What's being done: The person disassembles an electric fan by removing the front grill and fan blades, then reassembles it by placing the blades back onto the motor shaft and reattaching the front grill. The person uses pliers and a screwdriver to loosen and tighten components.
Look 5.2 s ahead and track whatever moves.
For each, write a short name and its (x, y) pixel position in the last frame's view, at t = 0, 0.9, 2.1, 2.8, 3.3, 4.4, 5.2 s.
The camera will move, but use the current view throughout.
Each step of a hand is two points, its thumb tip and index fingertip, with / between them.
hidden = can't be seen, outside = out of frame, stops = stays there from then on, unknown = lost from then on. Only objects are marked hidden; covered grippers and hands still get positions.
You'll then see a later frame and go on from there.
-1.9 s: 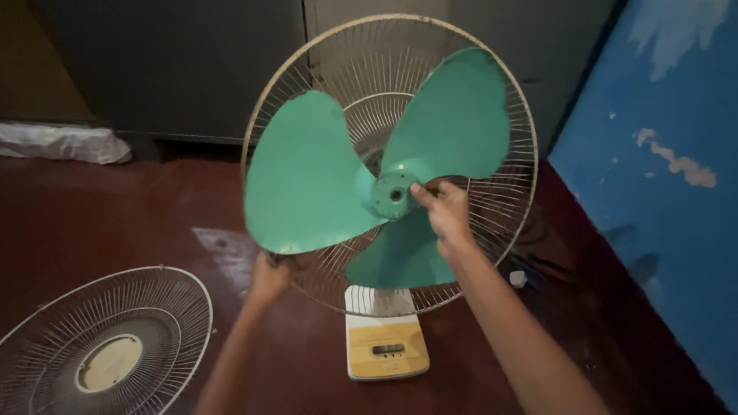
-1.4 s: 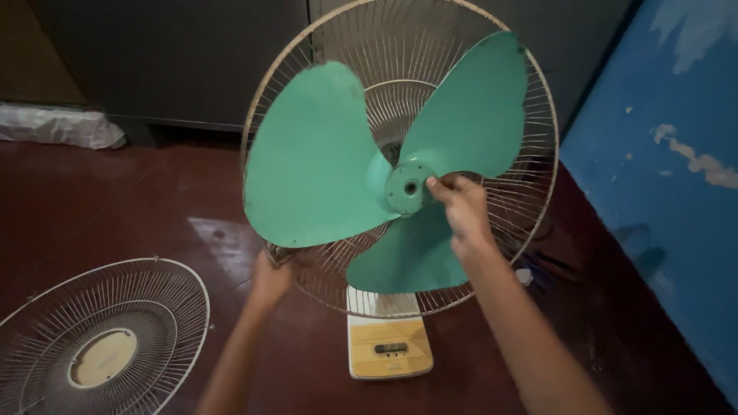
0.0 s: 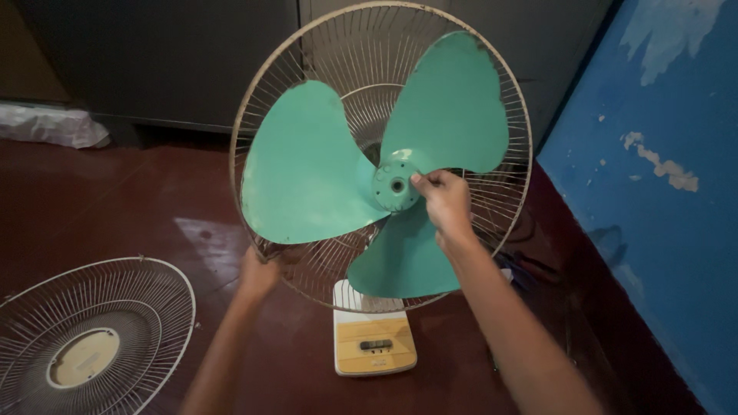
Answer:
green three-blade fan propeller: (397, 186) (445, 169) (411, 186) (405, 188) (411, 181) (402, 173) (402, 173)
table fan body with rear grill: (381, 175) (387, 187) (390, 172) (383, 176) (391, 174) (380, 175) (407, 206)
left hand: (280, 256)/(281, 234) (284, 254)/(285, 224) (288, 261)/(282, 229) (284, 265)/(286, 245) (296, 261)/(286, 227) (292, 255)/(258, 230) (393, 263)/(364, 229)
right hand: (413, 175)/(417, 182) (456, 169)/(456, 171) (428, 176)/(430, 184) (398, 191)/(433, 176) (408, 191)/(442, 178) (497, 236)/(525, 229) (501, 286)/(505, 283)

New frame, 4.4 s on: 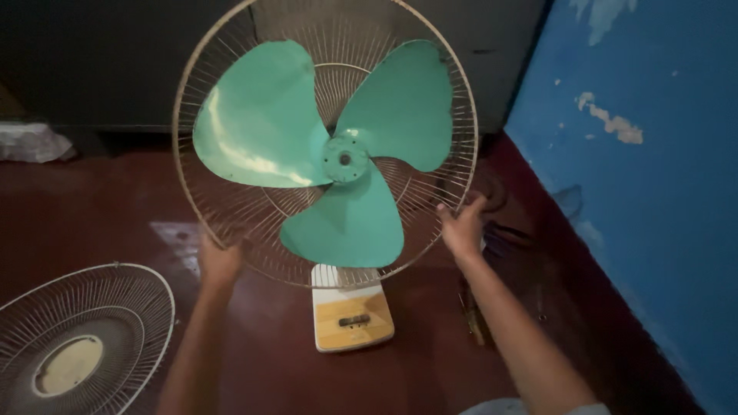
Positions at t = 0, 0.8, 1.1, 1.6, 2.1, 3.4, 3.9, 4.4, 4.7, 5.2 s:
table fan body with rear grill: (331, 156) (359, 183) (383, 251) stops
red-handled pliers: (511, 234) (511, 234) (511, 234) (511, 234) (511, 234) (511, 234) (495, 219) (492, 228) stops
white power plug: (482, 233) (482, 233) (482, 233) (482, 233) (482, 233) (468, 236) stops
left hand: (246, 240)/(210, 219) (348, 238)/(316, 208) (333, 286)/(294, 294) (485, 315)/(453, 291) (495, 313)/(469, 286) (483, 313)/(460, 281) (488, 310)/(465, 274) (490, 309)/(466, 273) (489, 311)/(463, 276) (489, 312)/(461, 279)
right hand: (442, 203)/(469, 194) (447, 249)/(452, 246) (458, 295)/(461, 289) (525, 292)/(539, 280) (550, 286)/(550, 286) (461, 246)/(469, 232) (505, 237)/(513, 226) (506, 233)/(514, 231) (519, 231)/(522, 226) (505, 239)/(503, 228)

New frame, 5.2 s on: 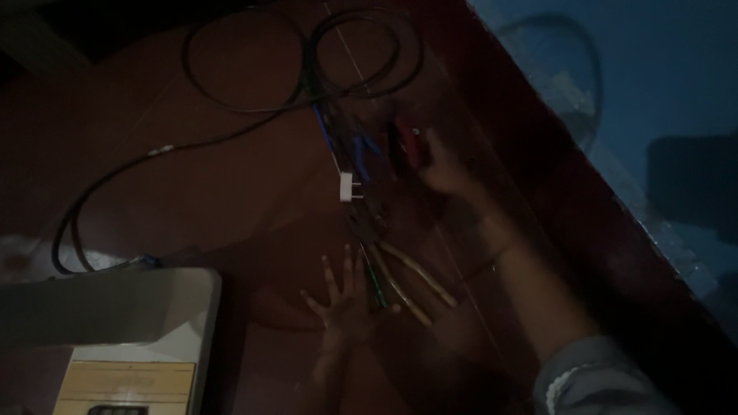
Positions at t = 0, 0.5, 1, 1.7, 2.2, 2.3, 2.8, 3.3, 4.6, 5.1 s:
table fan body with rear grill: (115, 332) (115, 332) (115, 332) (115, 332) outside outside outside hidden hidden hidden
red-handled pliers: (404, 141) (386, 144) stops
left hand: (403, 307)/(358, 253) (403, 303)/(358, 250) (404, 301)/(357, 248) outside outside outside outside unknown
right hand: (431, 158)/(428, 136) (428, 143)/(422, 132) (441, 196)/(444, 191) (453, 374)/(445, 364) outside outside unknown

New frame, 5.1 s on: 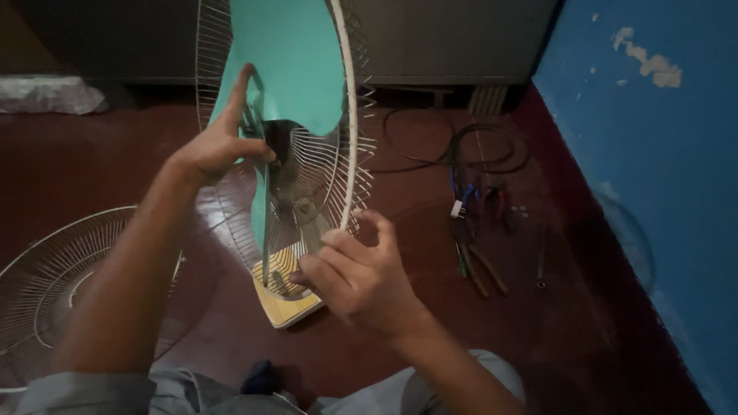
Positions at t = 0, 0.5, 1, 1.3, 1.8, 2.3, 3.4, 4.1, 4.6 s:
green three-blade fan propeller: (259, 118) (260, 119) (259, 114) (256, 112) (257, 119) (261, 117) (263, 104) (280, 109) (295, 126)
table fan body with rear grill: (295, 167) (295, 164) (292, 160) (292, 156) (272, 164) (281, 162) (285, 143) stops
left hand: (266, 158)/(245, 61) (281, 136)/(227, 69) (269, 134)/(237, 79) (265, 129)/(229, 84) (267, 136)/(229, 66) (273, 136)/(231, 67) (272, 117)/(228, 73) (275, 128)/(267, 92) (278, 119)/(277, 88)
right hand: (288, 280)/(307, 266) (280, 283)/(302, 274) (287, 281)/(306, 272) (286, 275)/(302, 268) (270, 218)/(300, 203) (277, 47)/(287, 33) (309, 43)/(314, 34) (204, 126)/(197, 115) (288, 187)/(316, 190)

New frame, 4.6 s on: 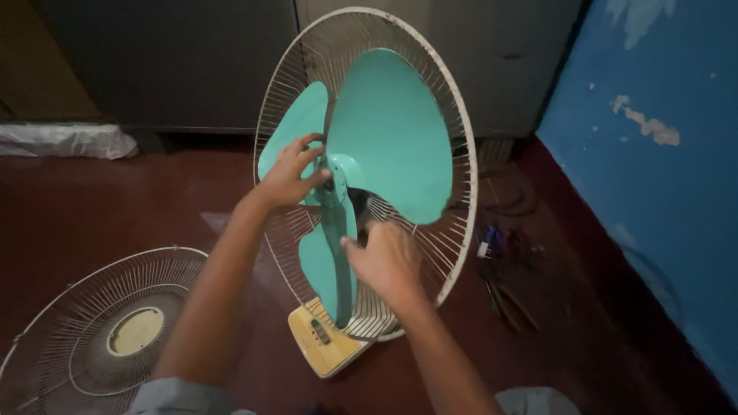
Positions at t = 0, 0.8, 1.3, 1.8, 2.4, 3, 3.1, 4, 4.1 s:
green three-blade fan propeller: (333, 180) (320, 182) (315, 182) (313, 182) (240, 176) (200, 231) (203, 231) (239, 214) (242, 214)
left hand: (327, 175)/(326, 148) (318, 192)/(310, 157) (327, 173)/(306, 160) (325, 170)/(303, 168) (216, 142)/(233, 155) (169, 192)/(188, 199) (179, 195)/(195, 202) (200, 173)/(243, 181) (202, 170)/(246, 175)
right hand: (344, 238)/(367, 240) (339, 231)/(343, 243) (337, 236)/(342, 247) (334, 241)/(338, 251) (303, 250)/(309, 251) (267, 232)/(261, 226) (246, 234)/(244, 226) (243, 244)/(248, 235) (245, 242)/(253, 232)

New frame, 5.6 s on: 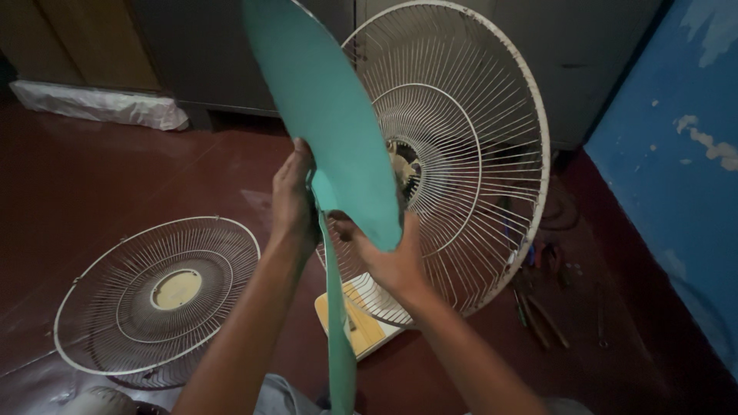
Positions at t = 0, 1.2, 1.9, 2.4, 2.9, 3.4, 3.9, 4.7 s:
green three-blade fan propeller: (325, 193) (331, 190) (326, 190) (331, 194) (320, 193) (317, 196) (312, 199) (297, 230)
left hand: (296, 143)/(325, 145) (304, 139)/(324, 148) (299, 142)/(312, 157) (305, 149)/(312, 171) (287, 155)/(307, 156) (287, 157)/(308, 158) (276, 165)/(295, 157) (291, 198)/(289, 198)
right hand: (346, 223)/(339, 208) (352, 217)/(344, 205) (336, 213)/(336, 204) (341, 205)/(334, 206) (342, 206)/(332, 216) (336, 218)/(329, 230) (330, 215)/(325, 229) (300, 244)/(313, 228)

